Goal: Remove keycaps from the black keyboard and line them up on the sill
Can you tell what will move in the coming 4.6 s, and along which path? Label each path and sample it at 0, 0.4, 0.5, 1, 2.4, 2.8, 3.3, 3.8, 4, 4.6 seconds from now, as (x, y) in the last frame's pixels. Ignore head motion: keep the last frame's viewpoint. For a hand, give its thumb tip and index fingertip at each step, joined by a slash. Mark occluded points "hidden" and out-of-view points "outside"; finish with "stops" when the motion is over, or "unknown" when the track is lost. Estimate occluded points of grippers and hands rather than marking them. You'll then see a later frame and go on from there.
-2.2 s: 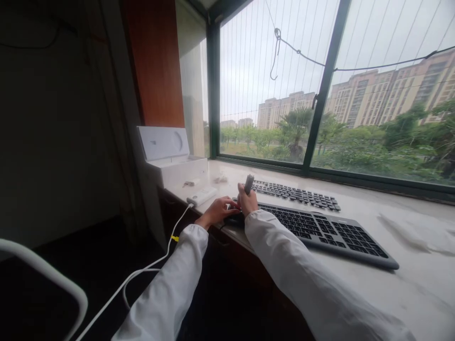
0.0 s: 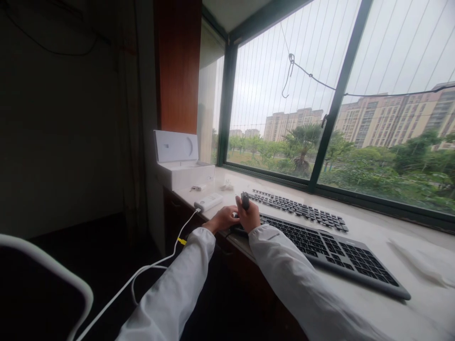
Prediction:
dark gray keycap puller: (245, 203) (263, 195) (262, 192) (243, 204) (239, 206) (247, 201) (288, 254) (308, 255) (305, 255) (302, 254)
small black keycap: hidden hidden hidden (234, 202) (229, 204) (232, 203) (234, 205) (247, 186) (252, 188) (254, 189)
left hand: (244, 220)/(243, 218) (242, 212)/(242, 211) (240, 210)/(240, 208) (237, 207)/(236, 203) (235, 205)/(235, 202) (235, 205)/(234, 202) (236, 207)/(233, 206) (249, 189)/(248, 188) (252, 189)/(252, 189) (255, 192)/(255, 191)
right hand: (239, 197)/(243, 210) (255, 189)/(250, 201) (254, 189)/(251, 200) (246, 204)/(246, 204) (240, 208)/(238, 202) (252, 204)/(249, 200) (297, 249)/(288, 245) (320, 250)/(310, 245) (318, 254)/(308, 247) (321, 258)/(309, 246)

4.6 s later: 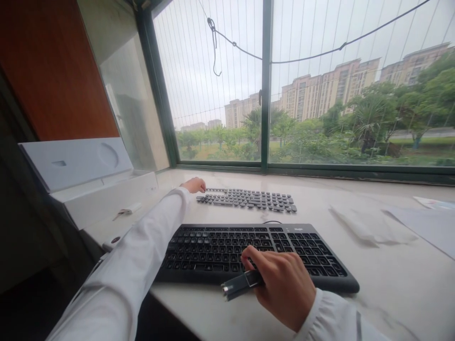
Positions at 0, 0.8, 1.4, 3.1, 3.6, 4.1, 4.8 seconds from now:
dark gray keycap puller: (243, 283) (243, 280) (248, 270) hidden (189, 212) (187, 214) (191, 211)
left hand: (205, 194)/(205, 192) (204, 195)/(204, 194) (203, 190)/(196, 187) (168, 252)/(170, 245) stops
right hand: (266, 278)/(250, 268) (268, 280)/(251, 266) (266, 268)/(251, 259) unknown

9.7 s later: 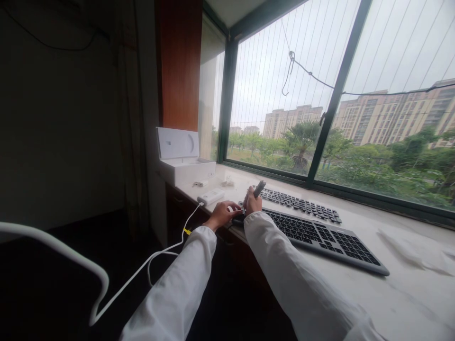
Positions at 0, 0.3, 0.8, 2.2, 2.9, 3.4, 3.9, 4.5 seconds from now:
dark gray keycap puller: (258, 191) (265, 192) (263, 191) hidden hidden (251, 191) (254, 192) (249, 191)

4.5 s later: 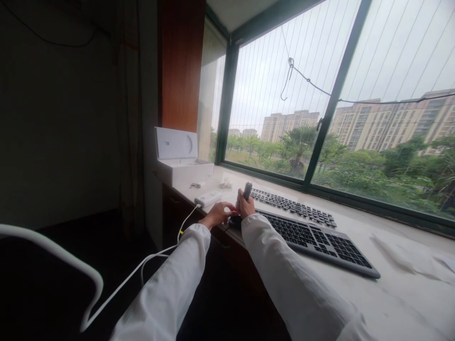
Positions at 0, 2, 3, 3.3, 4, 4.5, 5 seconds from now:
dark gray keycap puller: (247, 193) (250, 193) (239, 201) (238, 202) (239, 203) (298, 250) (325, 262)
small black keycap: (237, 215) (237, 215) (230, 200) stops
left hand: (240, 212)/(237, 213) (239, 214)/(238, 212) (231, 205)/(230, 197) (232, 206)/(231, 202) stops
right hand: (240, 189)/(239, 201) (240, 188)/(243, 199) (236, 203)/(239, 207) (236, 204)/(238, 207) (241, 205)/(242, 206) (303, 244)/(296, 244) (326, 257)/(317, 255)

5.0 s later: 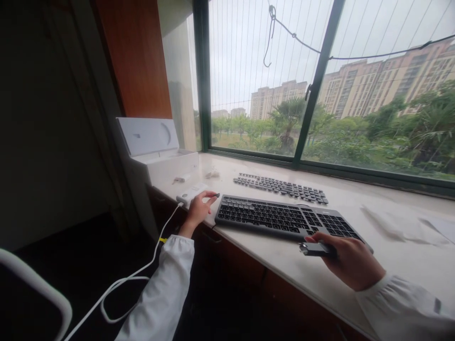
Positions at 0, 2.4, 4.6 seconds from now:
dark gray keycap puller: (318, 249) (307, 263) hidden
small black keycap: (217, 195) (234, 172) hidden
left hand: (216, 197)/(216, 196) (234, 172)/(235, 172) (250, 208)/(251, 207)
right hand: (319, 244)/(309, 242) (302, 250)/(305, 259) unknown

